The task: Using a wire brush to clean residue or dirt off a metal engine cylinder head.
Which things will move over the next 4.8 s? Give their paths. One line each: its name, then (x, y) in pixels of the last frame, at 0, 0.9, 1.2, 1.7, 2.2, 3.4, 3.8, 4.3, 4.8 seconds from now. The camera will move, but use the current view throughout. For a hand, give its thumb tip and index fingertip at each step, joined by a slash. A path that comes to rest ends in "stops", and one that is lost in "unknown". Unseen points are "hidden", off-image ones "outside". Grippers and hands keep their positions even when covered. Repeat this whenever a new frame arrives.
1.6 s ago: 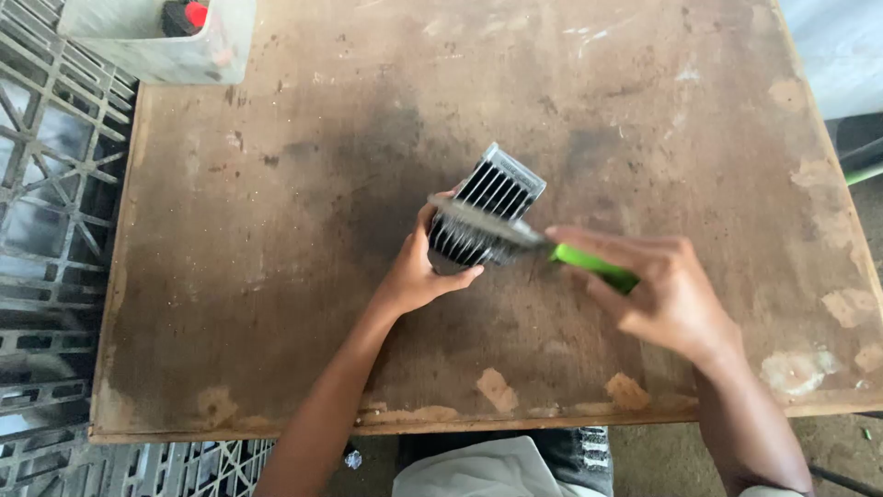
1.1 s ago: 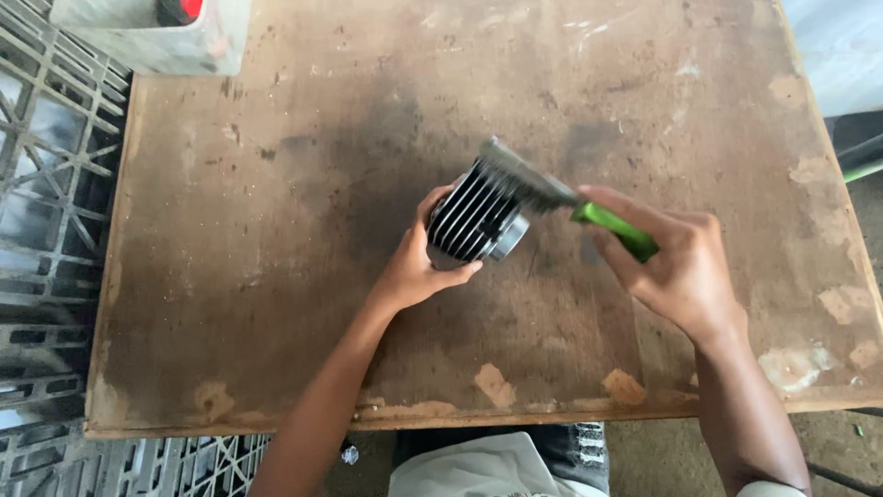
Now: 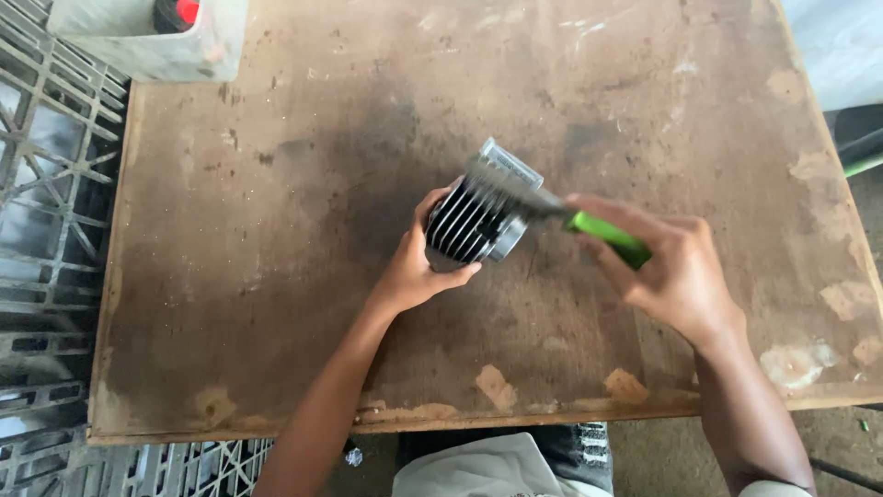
wire brush with green handle: (557, 210) (560, 208) (572, 195) (560, 215) (541, 234) (542, 230) (561, 211) (570, 203) (549, 228)
right hand: (589, 238)/(578, 199) (596, 239)/(586, 202) (604, 233)/(599, 183) (599, 247)/(584, 207) (583, 265)/(567, 226) (584, 255)/(568, 221) (598, 235)/(584, 203) (604, 231)/(594, 200) (592, 261)/(572, 222)

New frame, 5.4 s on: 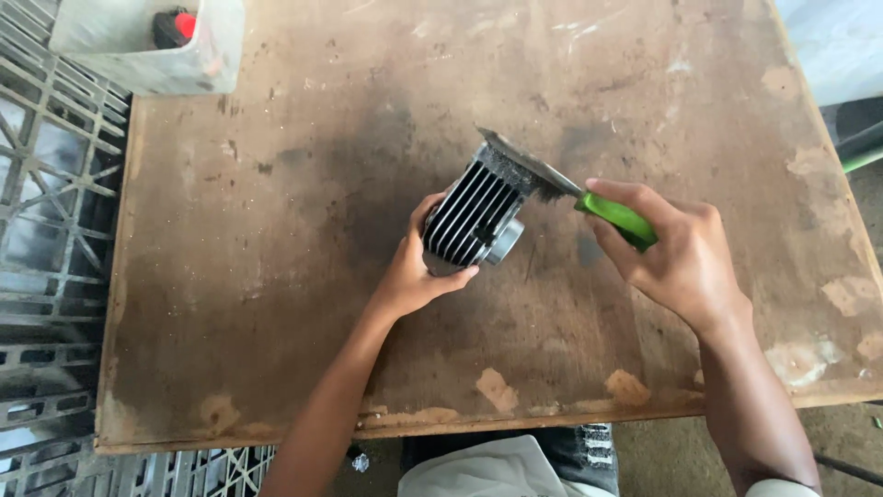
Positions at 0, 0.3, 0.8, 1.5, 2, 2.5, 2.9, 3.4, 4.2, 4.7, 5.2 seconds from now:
wire brush with green handle: (570, 191) (571, 189) (565, 210) (558, 217) (554, 217) (566, 198) (565, 195) (547, 227) (557, 214) (564, 202) (550, 227)
right hand: (604, 226)/(597, 181) (604, 225)/(597, 180) (599, 238)/(584, 204) (599, 244)/(580, 207) (590, 242)/(578, 206) (596, 230)/(592, 186) (598, 229)/(595, 187) (593, 258)/(571, 217) (592, 249)/(580, 204) (601, 228)/(589, 193) (589, 257)/(570, 220)

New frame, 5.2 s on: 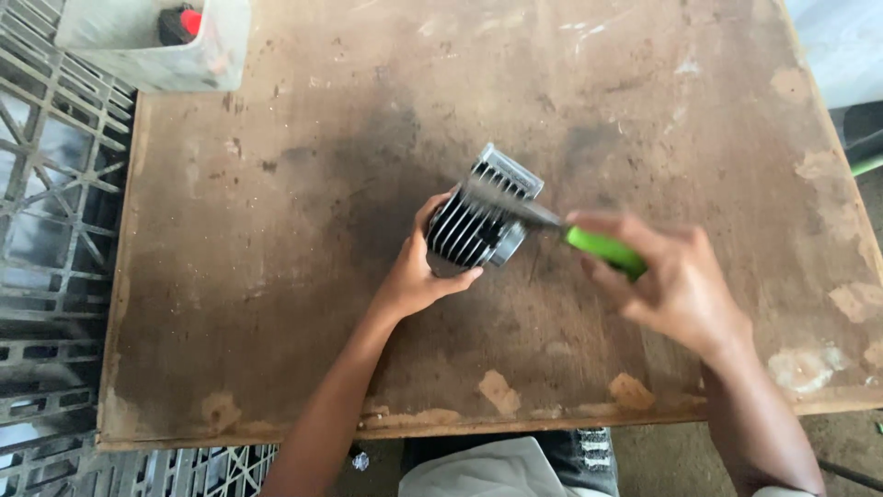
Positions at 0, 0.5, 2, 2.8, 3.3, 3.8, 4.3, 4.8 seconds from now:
wire brush with green handle: (556, 226) (567, 208) (567, 201) (574, 198) (533, 246) (557, 216) (555, 223) (537, 236)
right hand: (596, 257)/(577, 220) (602, 236)/(591, 202) (597, 236)/(592, 188) (607, 229)/(598, 189) (584, 274)/(560, 245) (593, 240)/(580, 208) (592, 245)/(575, 220) (586, 261)/(561, 231)

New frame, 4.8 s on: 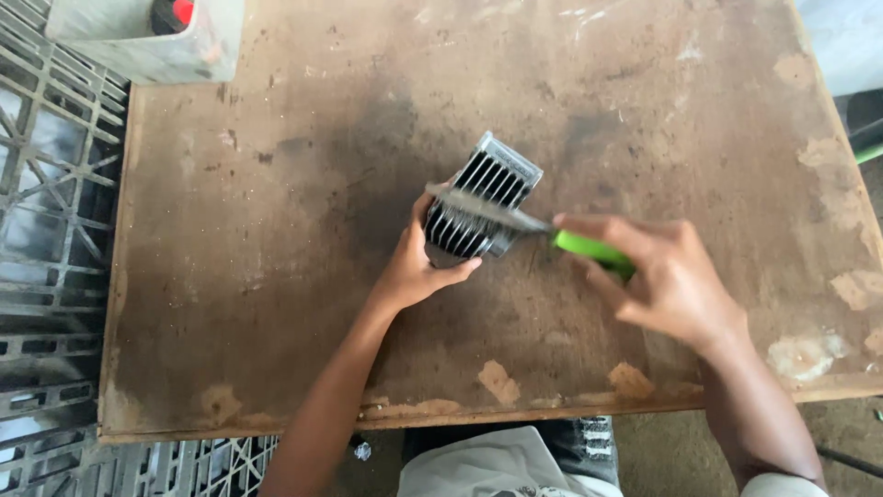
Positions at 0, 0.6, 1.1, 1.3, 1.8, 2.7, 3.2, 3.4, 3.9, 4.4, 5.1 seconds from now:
wire brush with green handle: (539, 231) (564, 204) (536, 236) (558, 210) (531, 242) (567, 201) (576, 187) (535, 231) (565, 196) (565, 197) (574, 189)
right hand: (588, 257)/(564, 226) (600, 235)/(583, 200) (586, 265)/(560, 235) (600, 243)/(579, 201) (578, 267)/(557, 240) (597, 229)/(588, 189) (605, 220)/(604, 174) (582, 265)/(562, 222) (596, 222)/(593, 182) (597, 221)/(593, 186) (602, 215)/(603, 177)

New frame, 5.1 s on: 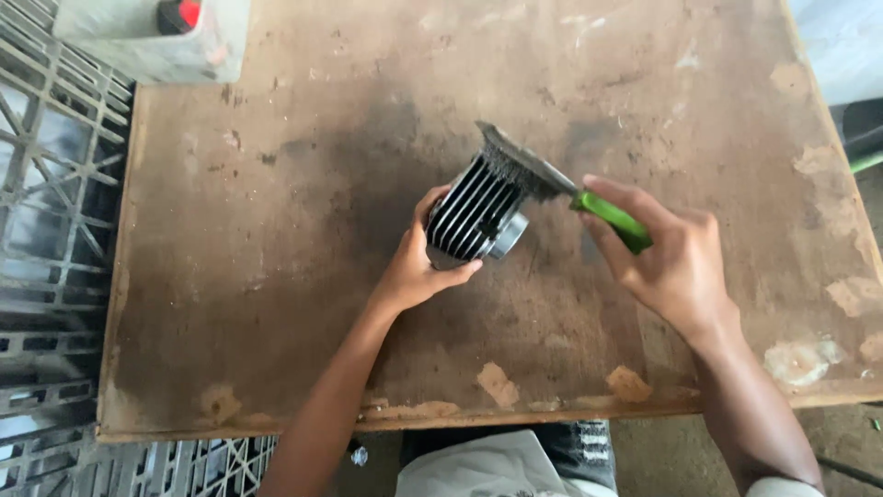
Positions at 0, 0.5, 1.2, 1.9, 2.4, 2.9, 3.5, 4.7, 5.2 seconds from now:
wire brush with green handle: (568, 189) (552, 210) (564, 196) (567, 194) (556, 203) (538, 223) (526, 241) (546, 220) (570, 192)
right hand: (597, 214)/(597, 177) (586, 234)/(578, 198) (594, 222)/(591, 184) (592, 223)/(594, 177) (591, 236)/(579, 192) (573, 251)/(560, 210) (562, 273)/(550, 229) (584, 243)/(573, 204) (598, 219)/(595, 179)

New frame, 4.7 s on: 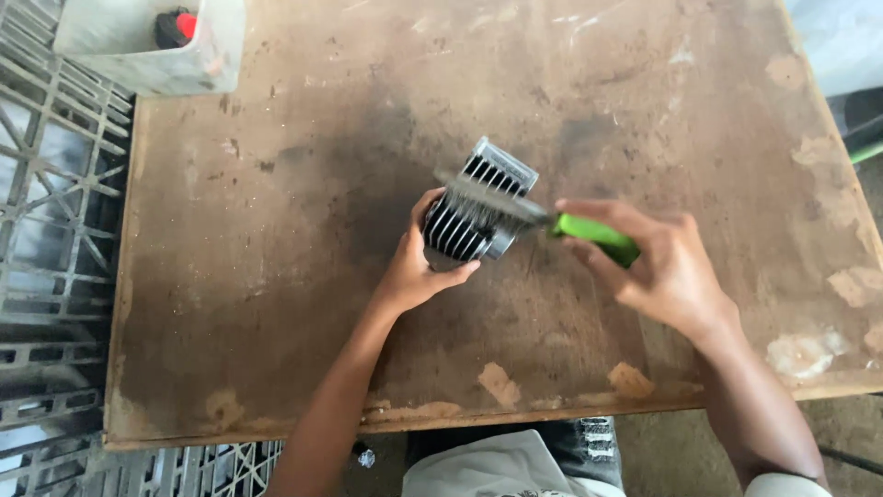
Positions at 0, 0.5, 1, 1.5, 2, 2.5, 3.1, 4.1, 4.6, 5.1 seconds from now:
wire brush with green handle: (542, 218) (565, 190) (563, 201) (523, 243) (543, 216) (561, 192) (519, 246) (561, 199) (533, 229) (545, 215)
right hand: (581, 241)/(569, 202) (594, 216)/(591, 177) (595, 223)/(587, 187) (561, 271)/(545, 237) (581, 241)/(566, 202) (593, 219)/(588, 177) (561, 265)/(542, 236) (591, 215)/(585, 187) (578, 253)/(556, 221) (582, 235)/(567, 201)

